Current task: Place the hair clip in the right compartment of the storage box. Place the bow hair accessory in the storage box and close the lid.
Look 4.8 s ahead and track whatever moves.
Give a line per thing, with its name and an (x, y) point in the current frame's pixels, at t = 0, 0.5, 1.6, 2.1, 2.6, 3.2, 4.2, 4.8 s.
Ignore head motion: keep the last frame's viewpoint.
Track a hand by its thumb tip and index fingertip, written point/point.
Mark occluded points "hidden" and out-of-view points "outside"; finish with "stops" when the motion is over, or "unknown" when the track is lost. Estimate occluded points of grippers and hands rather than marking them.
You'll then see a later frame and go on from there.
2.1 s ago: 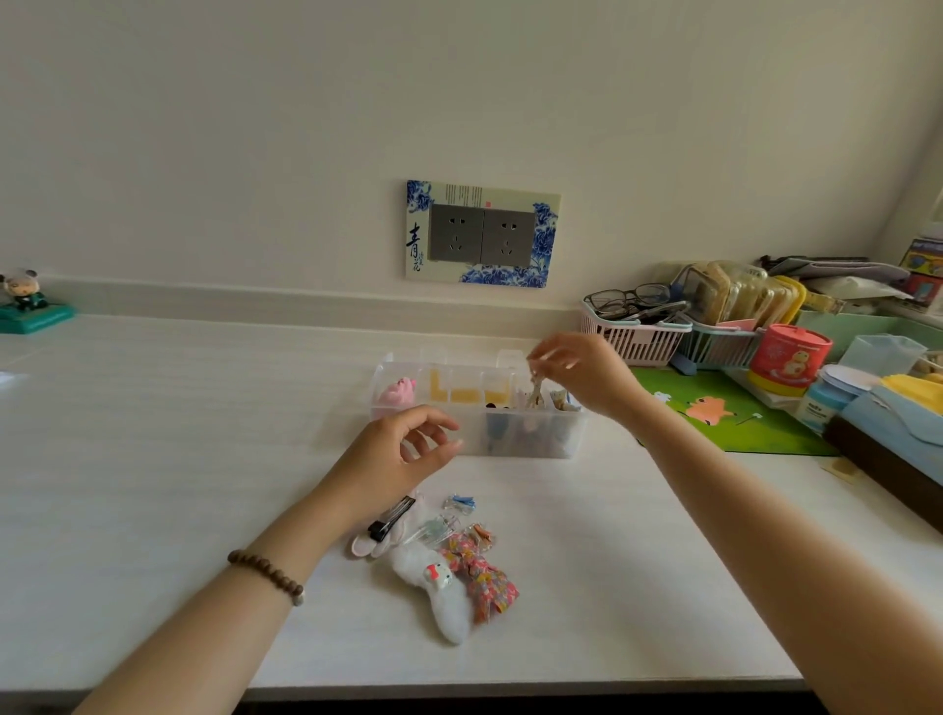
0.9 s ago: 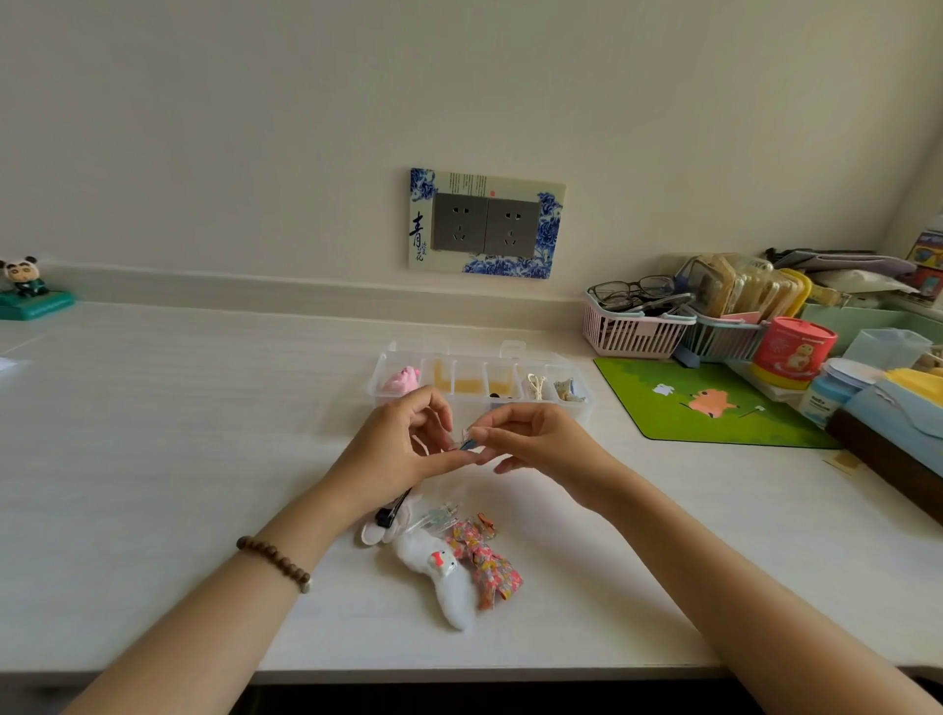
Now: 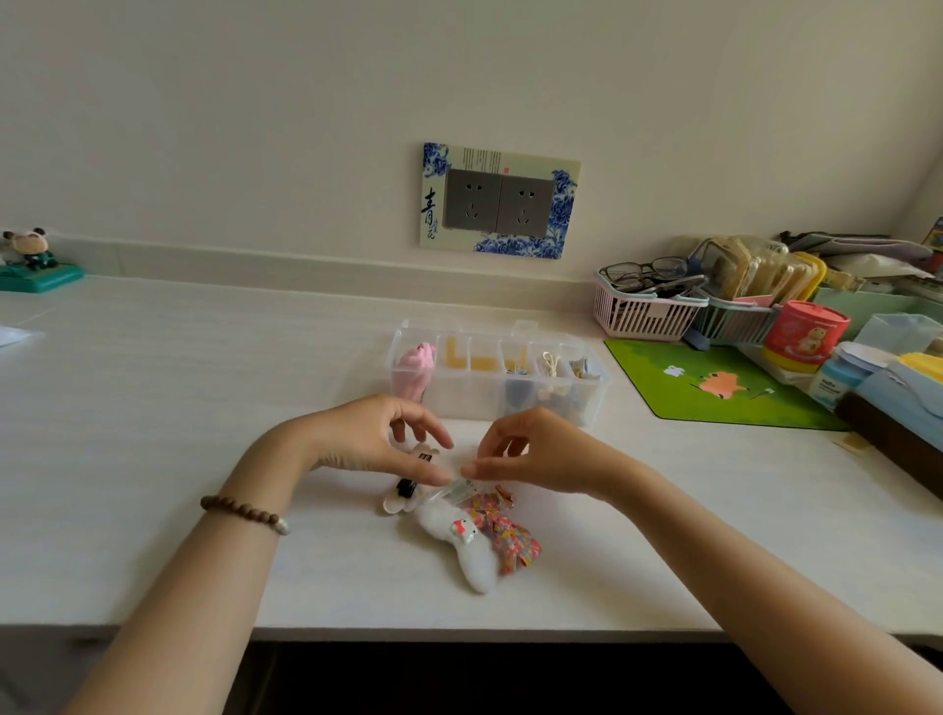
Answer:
small pale teal hair clip: (458, 488) (541, 346) (515, 360) hidden hidden hidden hidden hidden
pale pink hair clip with black clasp: (407, 486) (407, 486) (407, 486) (407, 486) (412, 481) (461, 342) (446, 388) (446, 388)
white fluffy plush hair clip: (463, 537) (463, 537) (463, 537) (463, 537) (463, 537) (463, 537) (467, 539) (464, 322)
left hand: (452, 481)/(457, 446) (480, 375)/(480, 369) (464, 377)/(461, 355) (454, 382)/(449, 355) (439, 483)/(401, 478) (440, 340)/(432, 339) (456, 530)/(451, 509) (444, 333)/(436, 335)
right hand: (462, 469)/(479, 470) (550, 346)/(558, 339) (514, 350)/(513, 345) (483, 337)/(475, 328) (481, 414)/(472, 413) (473, 329)/(475, 306) (486, 392)/(476, 391) (478, 318)/(476, 302)

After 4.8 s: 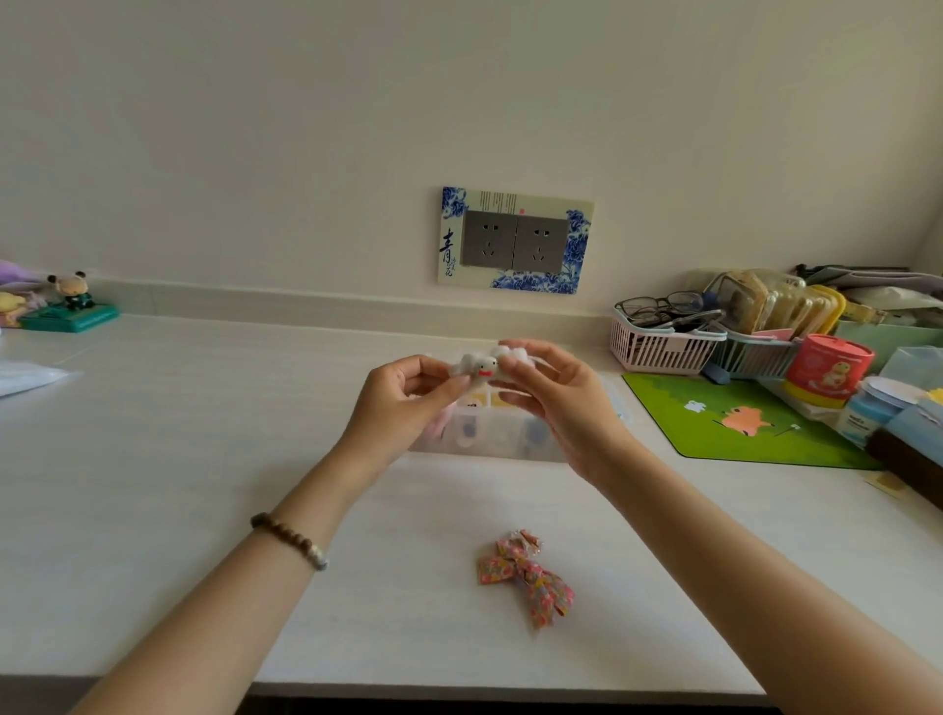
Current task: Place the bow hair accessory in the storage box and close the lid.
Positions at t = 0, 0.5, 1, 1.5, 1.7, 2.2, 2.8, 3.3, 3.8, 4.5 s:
white fluffy plush hair clip: (488, 366) (474, 386) (471, 395) (475, 396) (475, 396) hidden hidden hidden hidden hidden
pink floral fabric bow: (529, 576) (529, 576) (529, 576) (529, 576) (526, 579) (500, 423) (473, 394) (469, 392) (486, 396) (486, 396)
left hand: (467, 376)/(460, 378) (457, 410)/(449, 366) (463, 415)/(453, 374) (526, 581)/(539, 532) (517, 578)/(518, 553) (500, 434)/(489, 414) (472, 427)/(450, 376) (473, 431)/(454, 378) (491, 448)/(484, 393) (488, 451)/(483, 401)
right hand: (502, 362)/(499, 346) (466, 369)/(467, 364) (465, 371)/(472, 405) (544, 405)/(518, 432) (558, 426)/(534, 454) (514, 412)/(497, 410) (461, 374)/(465, 373) (471, 364)/(474, 396) (520, 463)/(513, 471) (523, 549)/(518, 537)

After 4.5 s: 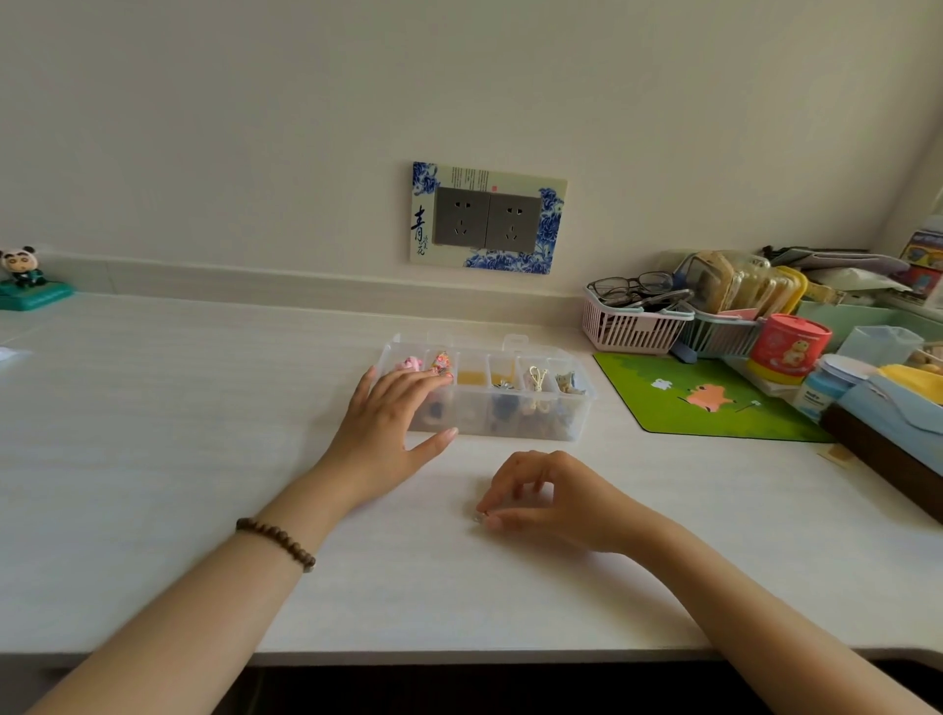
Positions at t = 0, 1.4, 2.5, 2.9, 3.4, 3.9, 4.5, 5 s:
clear storage box with yellow handle: (483, 398) (479, 397) (476, 413) (473, 415) (476, 415) (475, 415) (512, 345) (521, 312)
left hand: (452, 426)/(449, 377) (426, 327)/(402, 333) (402, 306)/(378, 301) (401, 340)/(389, 331) (409, 377)/(381, 359) (433, 421)/(427, 345) (502, 363)/(489, 318) (516, 324)/(505, 292)
right hand: (483, 520)/(478, 509) (559, 342)/(566, 349) (579, 309)/(573, 310) (572, 368)/(576, 362) (570, 390)/(554, 387) (523, 438)/(527, 368) (538, 377)/(547, 322) (541, 340)/(551, 294)

